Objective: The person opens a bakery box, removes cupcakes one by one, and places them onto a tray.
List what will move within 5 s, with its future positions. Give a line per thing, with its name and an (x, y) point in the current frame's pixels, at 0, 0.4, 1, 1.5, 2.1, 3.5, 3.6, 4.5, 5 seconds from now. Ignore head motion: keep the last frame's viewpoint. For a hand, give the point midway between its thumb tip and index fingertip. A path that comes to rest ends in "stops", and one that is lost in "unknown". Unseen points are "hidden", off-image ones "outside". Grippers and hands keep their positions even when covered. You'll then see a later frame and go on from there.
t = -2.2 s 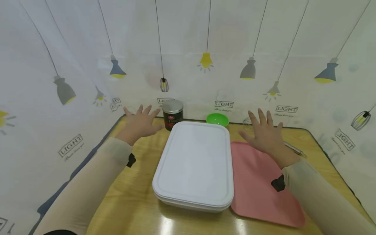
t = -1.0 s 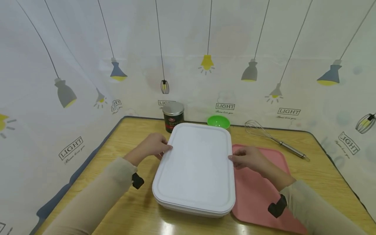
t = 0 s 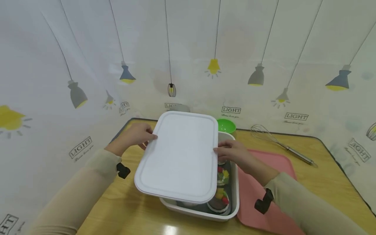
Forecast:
white plastic box lid: (180, 153) (163, 151) (140, 155) (139, 156) (135, 162) stops
left hand: (157, 138) (142, 135) (123, 140) (121, 144) (132, 137) (185, 132) stops
right hand: (214, 147) (197, 146) (174, 147) (170, 148) (207, 140) (216, 156) (216, 156) (214, 152) (214, 152)

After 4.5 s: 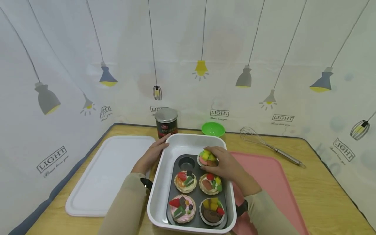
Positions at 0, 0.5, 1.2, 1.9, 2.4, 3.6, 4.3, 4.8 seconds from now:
cupcake with yellow fruit and dark base: (208, 159) (208, 160) (211, 155) (232, 143) (242, 147) (237, 154) stops
right hand: (203, 157) (203, 157) (206, 153) (225, 140) (237, 142) (231, 149) (229, 147) (191, 167)

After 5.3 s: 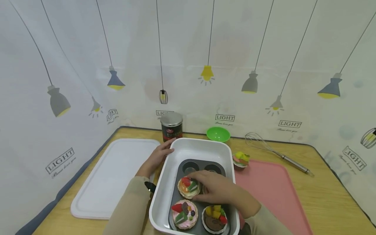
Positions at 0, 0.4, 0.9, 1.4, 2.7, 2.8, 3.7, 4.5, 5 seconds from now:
cream cupcake with strawberry and green leaves: (189, 187) (189, 187) (190, 187) (190, 187) (191, 182) (191, 181) (226, 162) (272, 158) (268, 160)
right hand: (189, 184) (191, 184) (191, 184) (191, 184) (193, 180) (193, 179) (227, 160) (265, 156) (264, 158)

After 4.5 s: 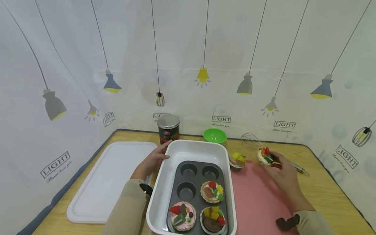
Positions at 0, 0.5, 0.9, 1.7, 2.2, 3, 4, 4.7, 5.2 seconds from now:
cream cupcake with strawberry and green leaves: (268, 158) (264, 160) (264, 161) (261, 164) stops
right hand: (261, 157) (260, 158) (260, 159) (257, 162) (256, 162) (255, 161) (210, 180) (208, 188) (209, 188)

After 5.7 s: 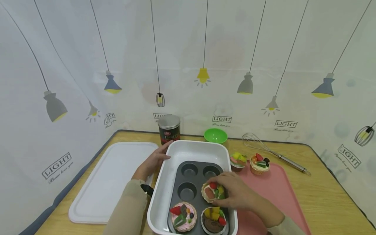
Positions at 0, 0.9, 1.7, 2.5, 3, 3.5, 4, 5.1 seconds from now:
cream cupcake with mixed fruit and brown wafer: (213, 192) (212, 192) (212, 191) (213, 188) (219, 182) (225, 177) (243, 171) (245, 179)
right hand: (210, 188) (210, 189) (210, 188) (211, 185) (216, 180) (222, 174) (238, 168) (239, 174)

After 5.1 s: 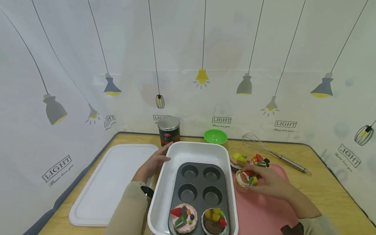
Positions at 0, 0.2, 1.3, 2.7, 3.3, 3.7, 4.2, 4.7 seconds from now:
right hand: (239, 175) (239, 176) (238, 177) (237, 173) (191, 204) (183, 213) stops

